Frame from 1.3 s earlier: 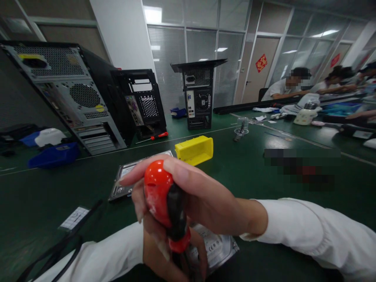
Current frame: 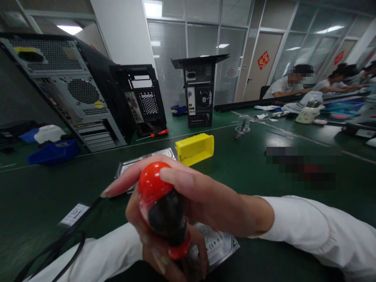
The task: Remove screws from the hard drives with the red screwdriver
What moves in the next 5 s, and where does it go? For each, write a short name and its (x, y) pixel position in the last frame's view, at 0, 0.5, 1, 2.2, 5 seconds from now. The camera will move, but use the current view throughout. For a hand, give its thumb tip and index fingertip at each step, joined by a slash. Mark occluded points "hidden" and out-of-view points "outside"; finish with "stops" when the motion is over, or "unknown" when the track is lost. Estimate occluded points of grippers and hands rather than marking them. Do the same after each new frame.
hard drive with white label: (213, 245) (209, 243) hidden (211, 232) (210, 237)
left hand: outside/(193, 275) (194, 264)/(207, 239) unknown

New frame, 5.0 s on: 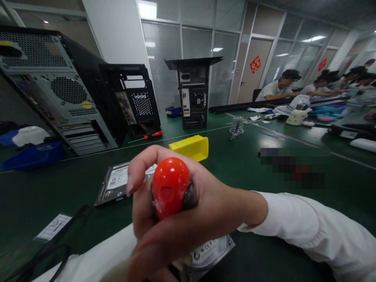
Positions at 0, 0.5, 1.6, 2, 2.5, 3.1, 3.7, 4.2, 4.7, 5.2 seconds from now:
red and black screwdriver: (173, 196) (219, 143) (234, 235) (235, 233) (256, 195) (256, 168) (251, 168) stops
hard drive with white label: (204, 247) (194, 230) (193, 227) (195, 227) (224, 191) (229, 168) stops
silver hard drive with barcode label: (153, 170) (153, 170) (153, 170) (153, 170) (153, 170) (153, 170) (153, 170) (153, 170) (156, 160) (152, 165)
left hand: (194, 279)/(206, 241) (161, 259)/(189, 195) (166, 227)/(182, 190) (173, 222)/(185, 186) (203, 190)/(212, 162) (214, 166)/(218, 153) (179, 154)/(181, 139) (175, 162)/(171, 132) (157, 162)/(156, 151) (158, 167)/(158, 156)

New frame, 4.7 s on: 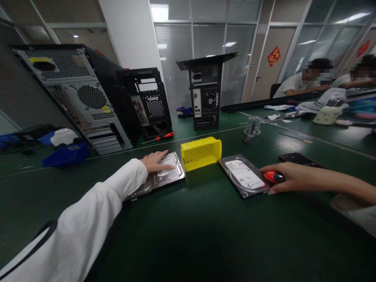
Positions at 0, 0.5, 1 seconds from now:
silver hard drive with barcode label: (168, 169) (168, 173) (172, 184)
left hand: (168, 165)/(168, 153) (169, 169)/(169, 158) (174, 184)/(170, 161)

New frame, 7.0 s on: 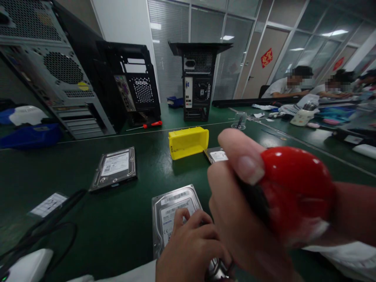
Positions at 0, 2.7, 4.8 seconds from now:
left hand: outside/(230, 268) (217, 243)/(216, 258) (237, 275)/(228, 272)

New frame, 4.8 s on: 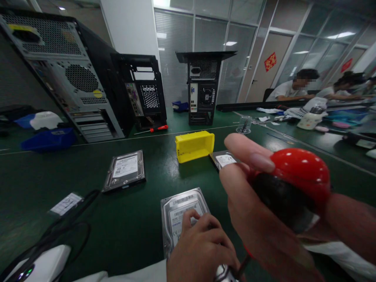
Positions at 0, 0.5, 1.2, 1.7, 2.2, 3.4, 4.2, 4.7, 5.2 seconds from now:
red and black screwdriver: hidden hidden hidden hidden hidden (251, 155) (245, 157) (237, 156) (240, 153)
left hand: (248, 277)/(239, 274) (248, 278)/(240, 272) (243, 277)/(239, 270) outside/(240, 272) outside/(244, 266) (219, 238)/(222, 198) (216, 235)/(221, 203) (201, 200)/(210, 185) (207, 210)/(212, 193)

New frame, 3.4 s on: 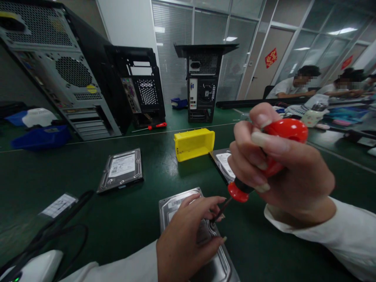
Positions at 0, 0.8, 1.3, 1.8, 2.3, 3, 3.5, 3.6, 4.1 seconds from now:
red and black screwdriver: (267, 158) (260, 161) (249, 159) (250, 154) (238, 151) (227, 159) (235, 165) (230, 161) (223, 159)
silver hard drive with barcode label: (192, 237) (191, 240) (191, 240) (191, 241) (189, 239) (184, 243) (181, 240) stops
left hand: (221, 244)/(224, 201) (217, 241)/(223, 206) (202, 203)/(211, 187) (208, 214)/(214, 196) (208, 231)/(216, 230) (219, 249)/(214, 236) (222, 246)/(209, 234) (221, 240)/(209, 233) (213, 246)/(209, 232)

